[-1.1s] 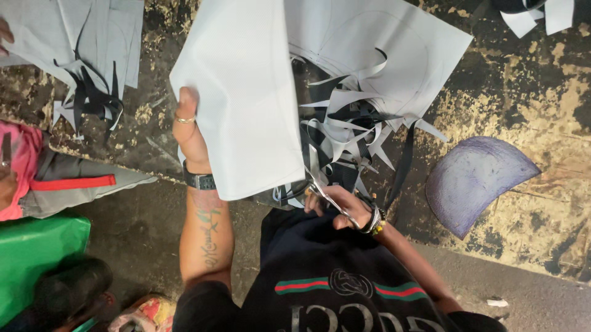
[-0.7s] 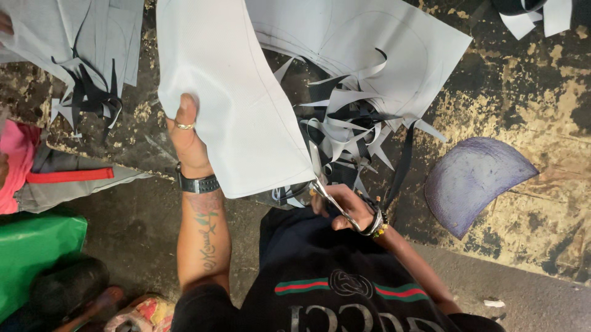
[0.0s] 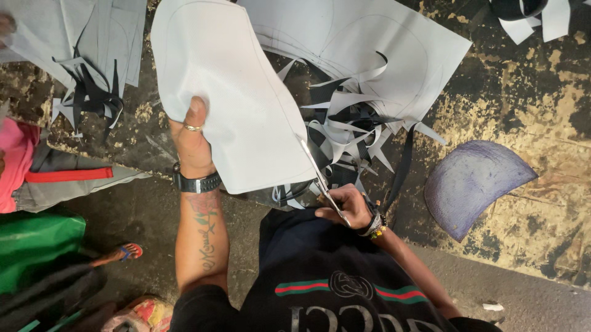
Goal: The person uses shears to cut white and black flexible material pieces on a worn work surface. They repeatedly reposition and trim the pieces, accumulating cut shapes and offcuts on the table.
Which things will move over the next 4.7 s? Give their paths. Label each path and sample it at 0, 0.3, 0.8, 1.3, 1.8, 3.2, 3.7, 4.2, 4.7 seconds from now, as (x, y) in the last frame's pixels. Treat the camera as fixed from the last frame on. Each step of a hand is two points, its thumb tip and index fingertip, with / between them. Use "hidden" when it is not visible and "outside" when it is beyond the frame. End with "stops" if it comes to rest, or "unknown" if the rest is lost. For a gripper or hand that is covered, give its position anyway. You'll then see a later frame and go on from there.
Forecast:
metal shears: (321, 181) (321, 180) (319, 175) (329, 179) (329, 200) (347, 132) (373, 121) (400, 116) (340, 167)
white sheet with black backing: (231, 100) (238, 100) (242, 101) (265, 114) (274, 125) (284, 138) (283, 176) (305, 142) (288, 94)
left hand: (196, 103)/(184, 72) (211, 112)/(198, 81) (218, 117)/(207, 88) (243, 134)/(234, 106) (255, 143)/(247, 120) (276, 163)/(268, 140) (290, 172)/(302, 145) (327, 182)/(316, 147) (295, 127)/(269, 106)
right hand: (317, 215)/(334, 210) (317, 217)/(332, 207) (311, 209)/(325, 205) (310, 200)/(312, 190) (304, 196)/(308, 188) (324, 175)/(323, 173) (333, 170)/(346, 171) (347, 144)/(352, 150) (333, 204)/(327, 195)

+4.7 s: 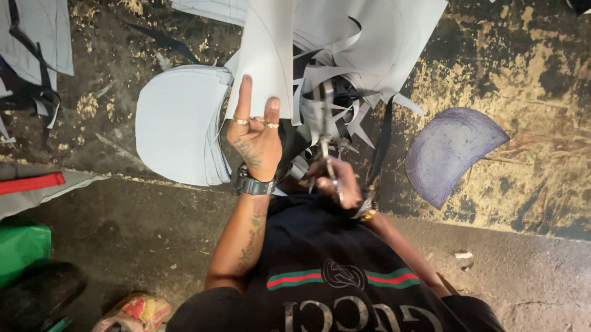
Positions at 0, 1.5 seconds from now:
metal shears: (326, 143) (316, 132)
white sheet with black backing: (265, 65) (275, 89)
left hand: (275, 102)/(244, 79) (287, 116)/(251, 93)
right hand: (321, 182)/(314, 173) (300, 167)/(312, 172)

